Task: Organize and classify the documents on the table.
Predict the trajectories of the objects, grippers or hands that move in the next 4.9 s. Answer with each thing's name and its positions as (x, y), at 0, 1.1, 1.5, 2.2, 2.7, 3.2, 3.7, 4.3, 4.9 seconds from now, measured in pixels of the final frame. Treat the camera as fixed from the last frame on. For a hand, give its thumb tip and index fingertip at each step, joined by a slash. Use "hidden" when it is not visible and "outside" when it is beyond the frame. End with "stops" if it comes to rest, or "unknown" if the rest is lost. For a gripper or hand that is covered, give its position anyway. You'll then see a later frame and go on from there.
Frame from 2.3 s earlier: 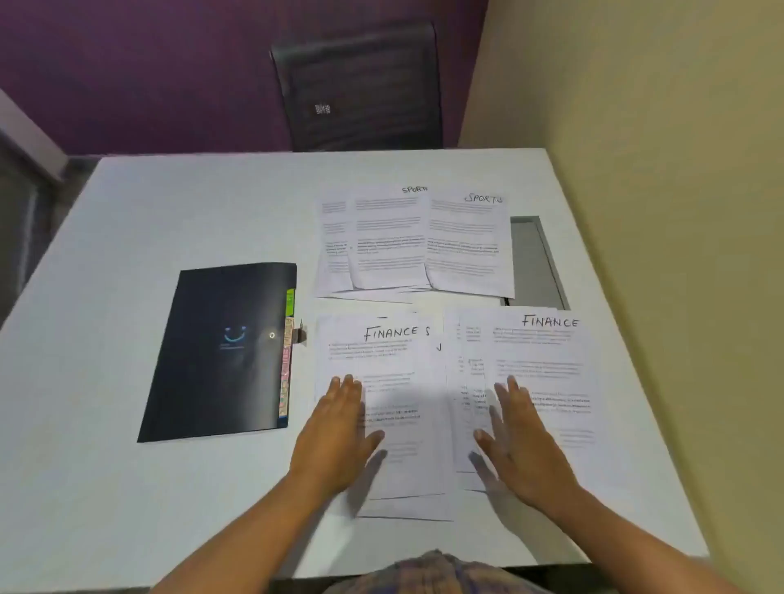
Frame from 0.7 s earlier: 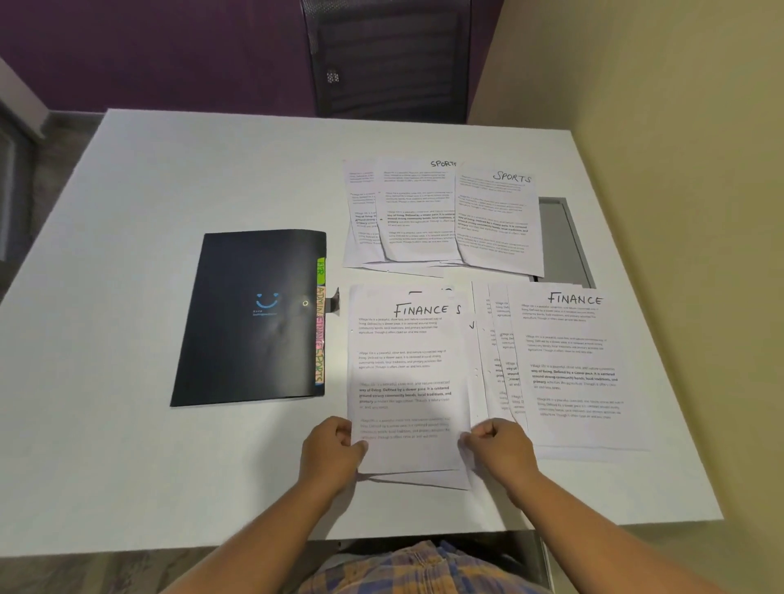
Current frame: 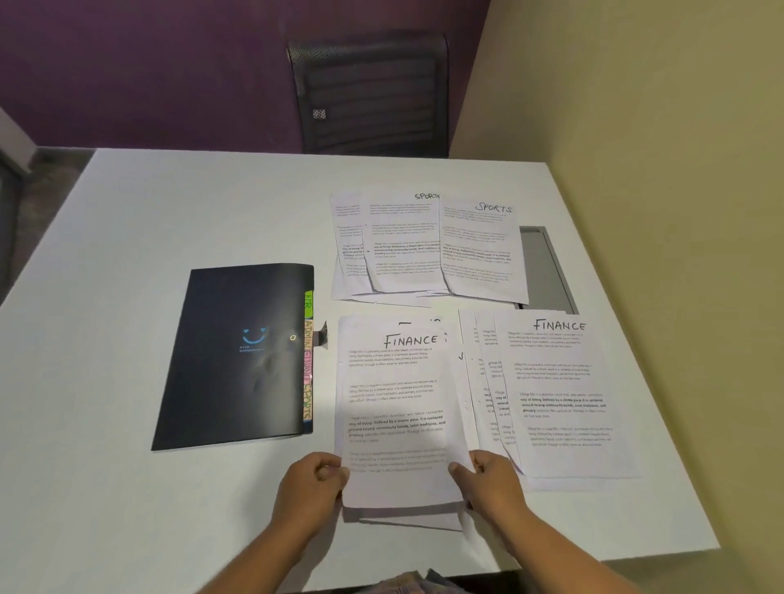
white sheet headed FINANCE: (399, 407) (493, 386) (493, 384) (478, 395) (468, 395) (464, 306) (483, 297) hidden hidden
white sheet headed FINANCE: (566, 391) (566, 391) (566, 391) (588, 387) (587, 378) (487, 428) (465, 423) (490, 391) (536, 413)
white sheet headed SPORTS: hidden (393, 367) (393, 367) (393, 367) (393, 367) (393, 367) (393, 367) (393, 367) (408, 416)
left hand: (343, 467)/(344, 469) (459, 405)/(468, 402) (463, 400)/(472, 396) (447, 411)/(456, 406) (451, 419)/(463, 415) (416, 400)/(443, 405) (407, 426)/(410, 407) (458, 399)/(453, 404) (388, 413)/(354, 417)
right hand: (452, 467)/(467, 482) (577, 428)/(573, 436) (613, 413)/(636, 414) (640, 414)/(638, 417) (650, 417)/(636, 407) (550, 452)/(534, 444) (507, 437)/(503, 423) (528, 414)/(537, 413) (592, 424)/(585, 415)

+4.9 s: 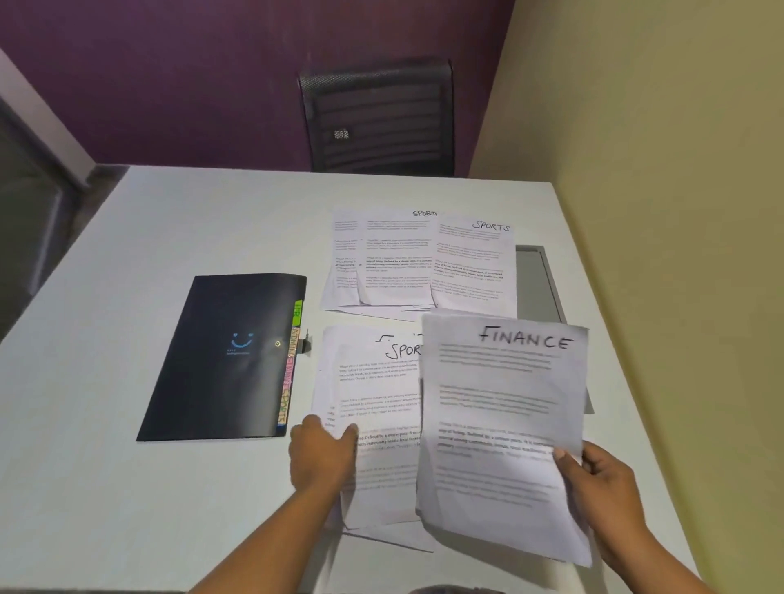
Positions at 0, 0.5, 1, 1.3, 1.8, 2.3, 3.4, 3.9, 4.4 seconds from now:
white sheet headed FINANCE: (502, 435) (507, 432) (488, 408) (453, 354) (394, 303) (404, 301) (408, 311) (412, 316) (411, 338)
white sheet headed FINANCE in small bold letters: hidden hidden hidden hidden (517, 324) (517, 324) (503, 321) (517, 334) (532, 329)
white sheet headed SPORTS: (382, 429) (382, 429) (375, 423) (385, 467) stops
white sheet headed SPORTS: (549, 411) (549, 411) (549, 411) (549, 411) (496, 354) (509, 393) (520, 417) stops
left hand: (355, 423)/(324, 425) (346, 421)/(335, 430) (347, 376)/(327, 380) (402, 337)/(410, 347) (356, 305)/(361, 302) (369, 300)/(371, 298) (373, 309)/(377, 302) (377, 311)/(381, 308) (370, 328)/(374, 321)
right hand: (555, 450)/(550, 440) (556, 459)/(551, 449) (532, 434)/(526, 424) (499, 378)/(487, 372) (482, 399)/(501, 368) (518, 381)/(550, 381) (502, 306)/(510, 304) (552, 341)/(545, 340) (559, 344)/(561, 337)

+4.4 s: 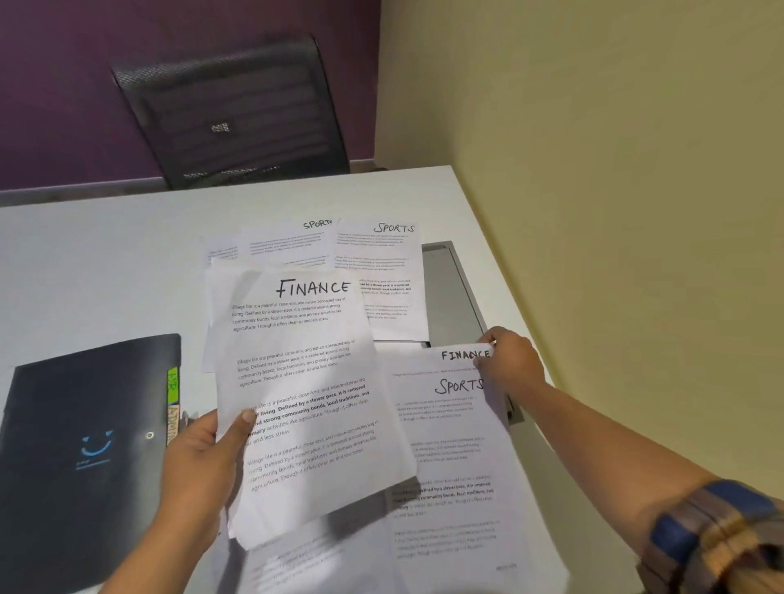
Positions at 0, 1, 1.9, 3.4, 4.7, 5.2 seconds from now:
white sheet headed FINANCE: (311, 402) (325, 400) (370, 312) hidden hidden hidden
white sheet headed FINANCE in small bold letters: (447, 358) (548, 167) (368, 503) (330, 427) (371, 337) (369, 338)
white sheet headed SPORTS in small bold letters: (288, 247) (288, 247) (288, 247) (288, 247) (288, 247) (284, 275)
left hand: (250, 411)/(256, 399) (261, 423)/(264, 408) (250, 435)/(304, 434) (283, 396)/(283, 383) (273, 325)/(230, 319) (233, 304)/(219, 296)
right hand: (479, 358)/(480, 351) (729, 49)/(776, 33) (424, 365)/(422, 350) (403, 397)/(398, 382) (416, 351)/(411, 354) (415, 352)/(411, 357)

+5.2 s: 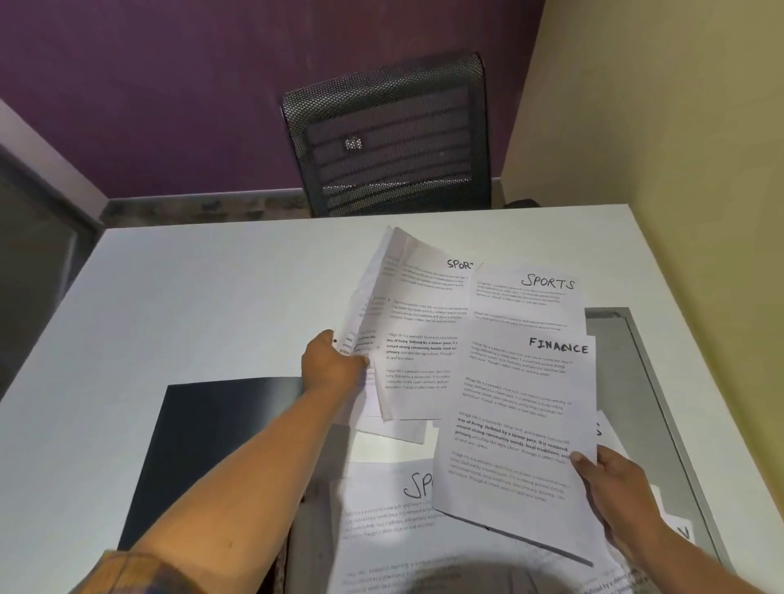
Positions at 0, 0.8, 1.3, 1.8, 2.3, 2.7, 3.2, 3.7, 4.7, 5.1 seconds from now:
white sheet headed FINANCE in small bold letters: (519, 435) (522, 435) (523, 434) (520, 433) (519, 431) (467, 414) (408, 406) (410, 409) stops
white sheet headed SPORTS in small bold letters: (419, 331) (419, 340) (419, 340) (419, 340) (368, 372) (350, 356) stops
white sheet headed SPORTS: (527, 304) (527, 304) (527, 304) (527, 304) (527, 304) (527, 304) (520, 345) (502, 344) (573, 415) (576, 417)
white sheet headed HR: hidden hidden hidden hidden (460, 290) (460, 290) (460, 290) (483, 296) (524, 307) (521, 311)
white printed sheet with punched holes: (365, 325) (356, 338) (340, 333) (307, 357) stops
left hand: (365, 361)/(352, 351) (364, 380)/(324, 372) (300, 357)/(302, 358) (379, 371)/(358, 389) (333, 421)/(310, 423) (413, 417)/(417, 415) (369, 421)/(371, 414) (370, 426)/(372, 421) stops
right hand: (572, 457)/(566, 464) (567, 447)/(564, 450) (570, 458)/(566, 451) (572, 459)/(567, 454) (566, 456)/(560, 452) (529, 431)/(514, 427) (522, 372)/(582, 369) (525, 354)/(531, 359) (621, 430)/(644, 409) (567, 447)/(589, 411)

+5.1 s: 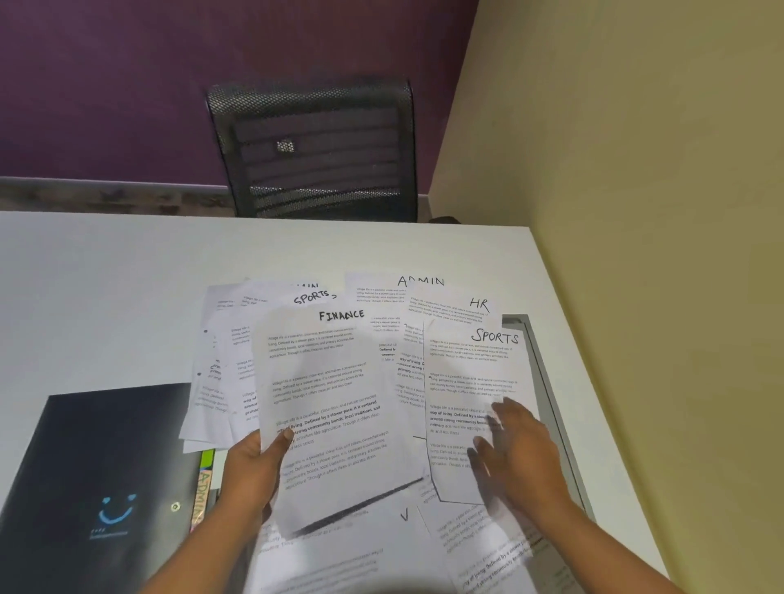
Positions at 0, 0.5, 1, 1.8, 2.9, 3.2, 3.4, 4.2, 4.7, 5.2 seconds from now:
white sheet headed FINANCE in small bold letters: (333, 414) (422, 579) outside outside outside outside outside outside outside outside
white sheet headed FINANCE: hidden hidden hidden (324, 527) (341, 525) (338, 544) outside (326, 566) outside outside
white sheet headed SPORTS: (343, 557) (343, 557) outside outside outside outside outside outside outside hidden
white sheet headed SPORTS: (480, 407) (493, 492) stops
white sheet headed HR: hidden hidden hidden (288, 567) (308, 551) (337, 555) (337, 578) outside outside outside
left hand: (292, 430)/(293, 422) (326, 589)/outside outside outside outside outside outside outside outside outside
right hand: (474, 436)/(493, 404) (502, 593)/(486, 592) outside outside outside outside outside outside outside outside

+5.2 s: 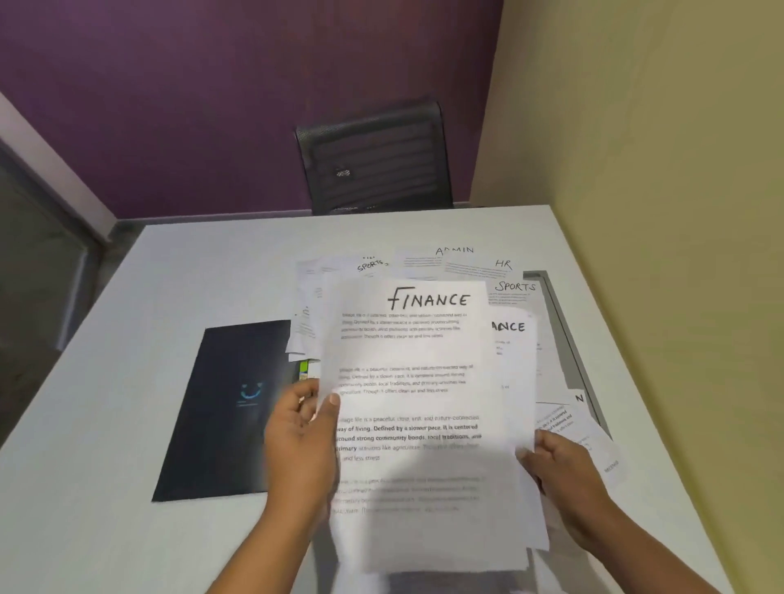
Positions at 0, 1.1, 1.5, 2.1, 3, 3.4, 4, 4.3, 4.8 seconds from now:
white sheet headed FINANCE in small bold letters: (521, 404) (522, 346) hidden hidden hidden hidden hidden hidden hidden
white sheet headed FINANCE: (419, 423) (476, 426) (462, 443) (460, 424) (375, 413) (391, 454) (386, 446) (426, 444) (438, 455)
black smiley folder with tabs: (233, 408) (233, 408) (233, 408) (233, 408) (233, 408) (233, 408) (233, 408) (150, 423) (161, 417)
left hand: (334, 398)/(328, 384) (400, 418)/(397, 400) (412, 432)/(415, 421) (401, 437)/(402, 426) (322, 440)/(318, 427) (339, 471)/(342, 452) (299, 414)/(308, 447) (296, 470)/(241, 445) (273, 463)/(277, 406)
right hand: (520, 455)/(512, 457) (501, 420)/(507, 402) (494, 441)/(498, 414) (470, 446)/(481, 418) (431, 456)/(426, 449) (412, 478)/(421, 460) (424, 460)/(419, 468) (458, 459)/(457, 454) (469, 470)/(468, 456)

